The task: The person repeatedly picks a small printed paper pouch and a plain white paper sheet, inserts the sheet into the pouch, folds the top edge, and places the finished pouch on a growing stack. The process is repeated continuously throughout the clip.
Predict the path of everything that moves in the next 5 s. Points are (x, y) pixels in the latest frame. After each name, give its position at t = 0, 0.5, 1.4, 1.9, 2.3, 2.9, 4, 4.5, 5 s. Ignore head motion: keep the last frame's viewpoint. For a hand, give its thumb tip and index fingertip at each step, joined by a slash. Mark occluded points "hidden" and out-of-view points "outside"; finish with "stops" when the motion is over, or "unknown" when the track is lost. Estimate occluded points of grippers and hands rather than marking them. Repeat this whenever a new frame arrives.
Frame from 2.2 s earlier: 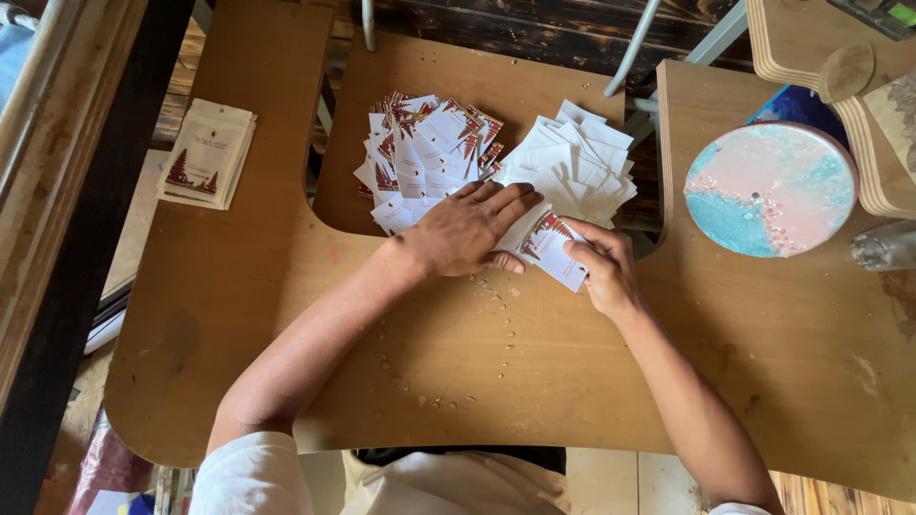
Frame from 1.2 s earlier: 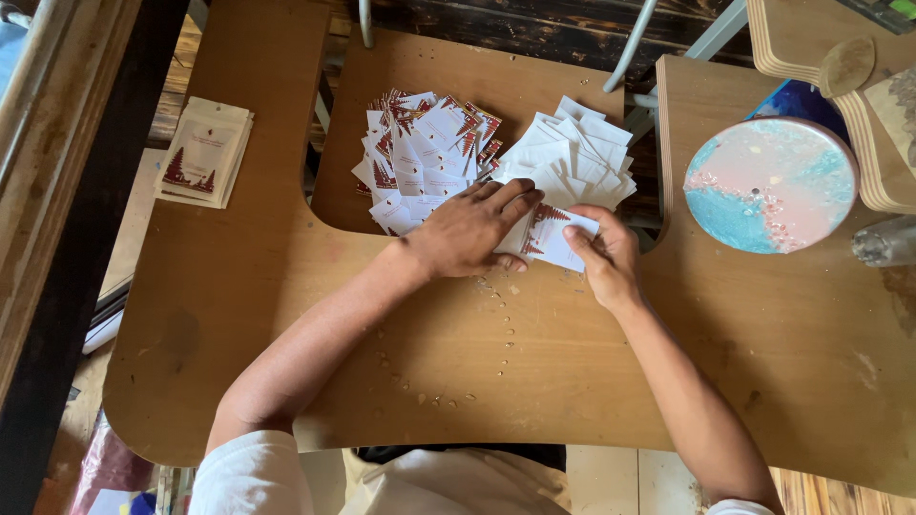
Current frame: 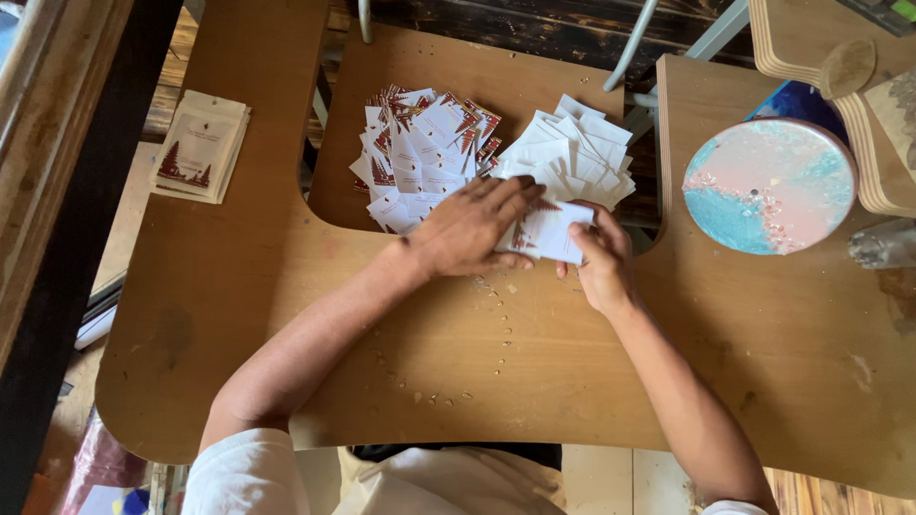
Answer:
printed card with red trees: (548, 230) (532, 227) (527, 219) (525, 224) (525, 232) (530, 241) (512, 275) (515, 286) (519, 282)
white pouch with clear front: (515, 226) (515, 220) (515, 211) (519, 220) (524, 231) (531, 243) (520, 263) (522, 276) (524, 272)
left hand: (536, 269)/(540, 193) (539, 272)/(545, 194) (489, 202)/(472, 218) (499, 208)/(479, 217) (501, 221)/(487, 230) (514, 232)/(492, 245) (524, 231)/(529, 229) (525, 249)/(523, 249) (520, 244)/(518, 246)
right hand: (564, 227)/(561, 211) (559, 238)/(557, 244) (552, 239)/(553, 243) (546, 253)/(545, 256) (547, 253)/(551, 263) (539, 250)/(544, 242) (552, 241)/(555, 249) (536, 253)/(543, 258) (541, 250)/(547, 255)

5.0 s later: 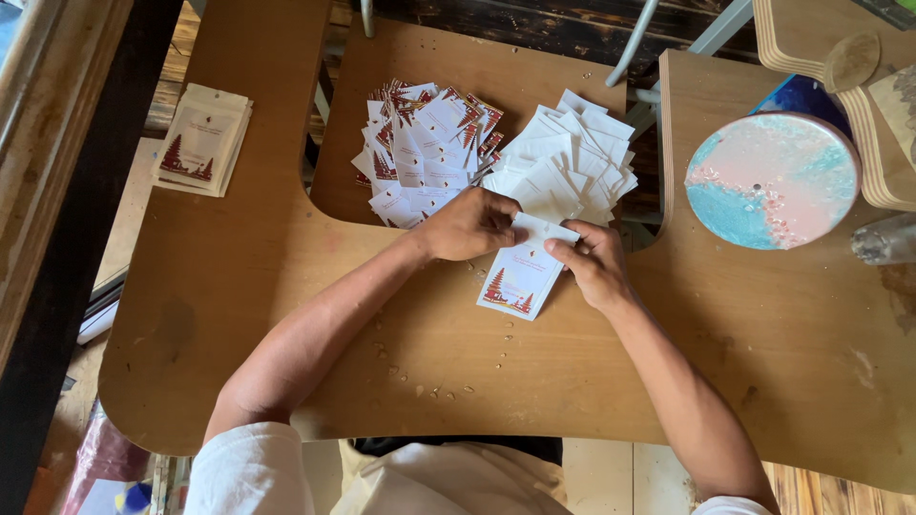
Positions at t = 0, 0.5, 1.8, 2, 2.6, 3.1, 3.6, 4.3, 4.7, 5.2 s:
printed card with red trees: (521, 276) (515, 270) (211, 139) hidden hidden hidden (201, 142) stops
white pouch with clear front: (527, 266) (521, 258) (215, 130) (226, 127) (220, 127) (208, 127) (204, 137) stops
white pouch with clear front: hidden hidden hidden hidden hidden hidden hidden (543, 184) (565, 159) (586, 145)
left hand: (522, 239)/(520, 240) (514, 228)/(506, 230) (189, 108)/(196, 92) (213, 114)/(184, 78) (256, 111)/(197, 88) (240, 98)/(182, 73) (421, 138)/(396, 93) (502, 184)/(499, 155) (496, 176)/(498, 156) (503, 163)/(500, 153)
right hand: (544, 245)/(549, 249) (556, 241)/(561, 250) (573, 244)/(570, 242) (574, 243)/(570, 241) (573, 241)/(569, 239) (575, 238)/(569, 237) (549, 213)/(556, 201) (568, 172)/(574, 166) (609, 153)/(608, 149) (628, 156)/(627, 151)

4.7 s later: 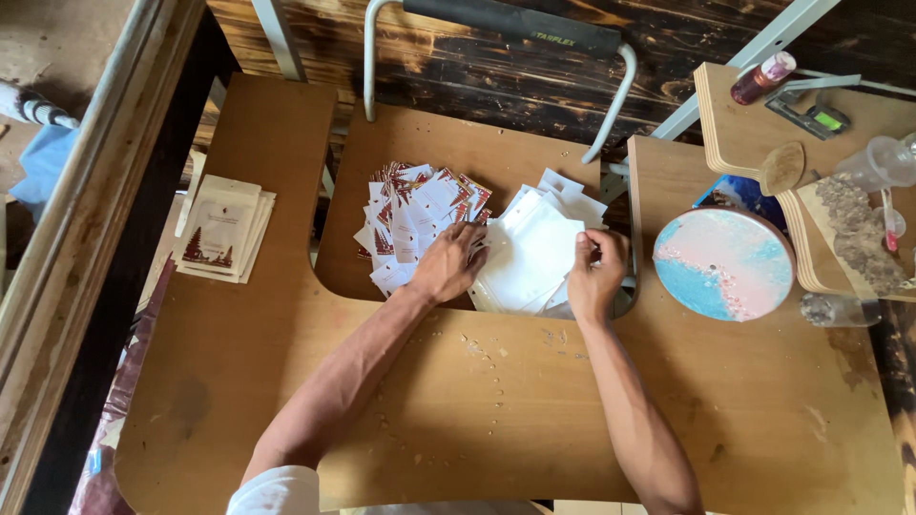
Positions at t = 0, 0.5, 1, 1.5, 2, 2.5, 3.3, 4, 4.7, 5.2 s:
white pouch with clear front: (545, 237) (563, 226) (507, 247) (385, 151) (393, 156) (460, 178) (503, 242) (519, 254) (504, 258) (505, 265)
printed card with red trees: hidden hidden hidden hidden (438, 213) (480, 247) (524, 299) stops
left hand: (484, 253)/(486, 234) (491, 247)/(487, 234) (486, 242)/(491, 241) (372, 184)/(313, 150) (384, 187)/(368, 155) (468, 227)/(434, 172) (493, 305)/(472, 244) (517, 325)/(496, 258) (505, 306)/(508, 286) (496, 302)/(502, 294)
right hand: (584, 234)/(583, 231) (601, 237)/(600, 232) (556, 251)/(549, 249) (453, 228)/(476, 188) (421, 218)/(451, 184) (479, 284)/(501, 231) (514, 308)/(513, 294) (520, 293)/(519, 302) (515, 298)/(519, 307) (514, 303)/(529, 270)

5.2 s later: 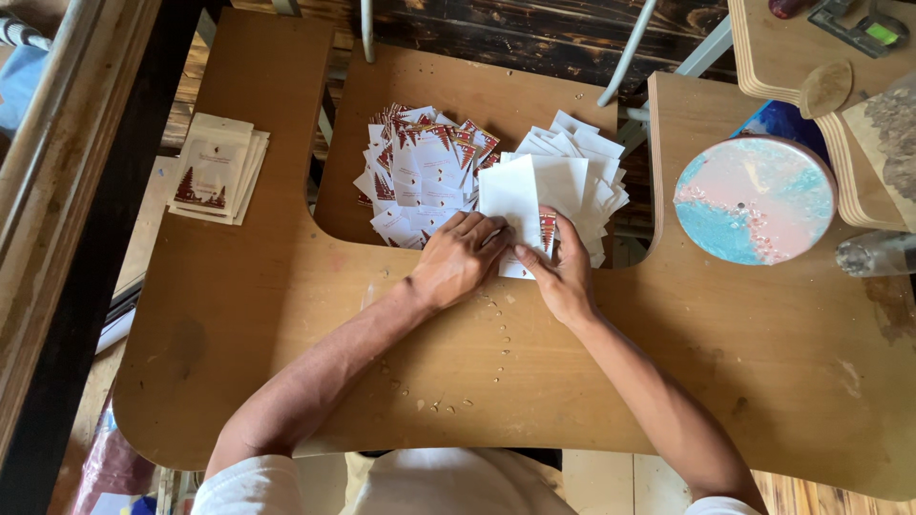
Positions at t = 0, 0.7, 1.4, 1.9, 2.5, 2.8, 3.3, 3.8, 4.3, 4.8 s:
white pouch with clear front: (511, 206) (490, 210) (477, 220) (477, 221) (478, 231) (484, 240) (472, 237) stops
printed card with red trees: (535, 246) (529, 247) (526, 248) (528, 246) (525, 255) (526, 251) (543, 236) (532, 256) (527, 262) (527, 268)
left hand: (501, 245)/(508, 236) (505, 248)/(512, 241) (516, 255)/(517, 249) (517, 268)/(504, 261) (501, 301)/(525, 234) (496, 288)/(517, 231) (494, 273)/(495, 214) (490, 268)/(495, 205) (490, 273)/(502, 209) (494, 280)/(510, 221)
right hand: (521, 246)/(537, 212) (516, 248)/(519, 250) (524, 253)/(521, 258) (514, 259)/(516, 258) (516, 257)/(520, 263) (517, 260)/(525, 265) (540, 236)/(561, 192) (530, 254)/(523, 222) (529, 252)/(522, 227) (535, 250)/(518, 232)

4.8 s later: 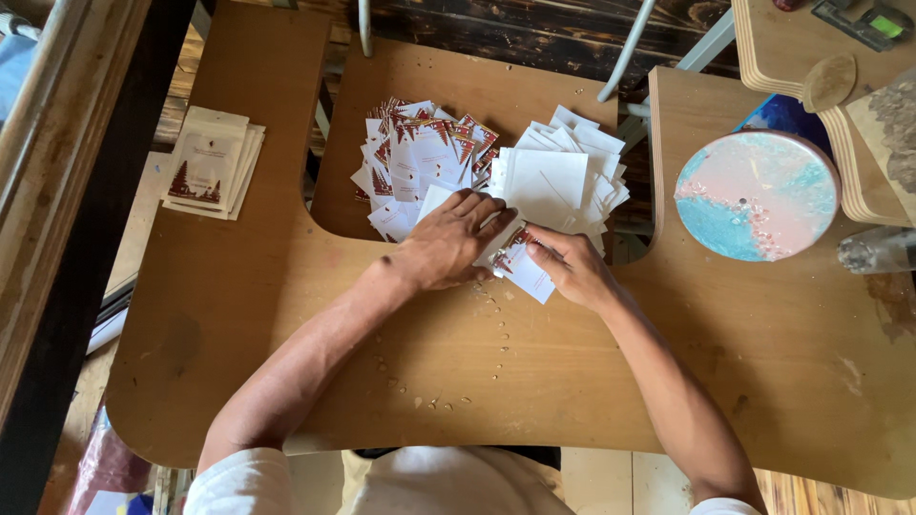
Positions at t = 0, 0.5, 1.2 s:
printed card with red trees: (527, 263) (532, 252) (531, 244)
right hand: (535, 245)/(518, 227) (545, 241)/(545, 203) (537, 243)/(532, 241)

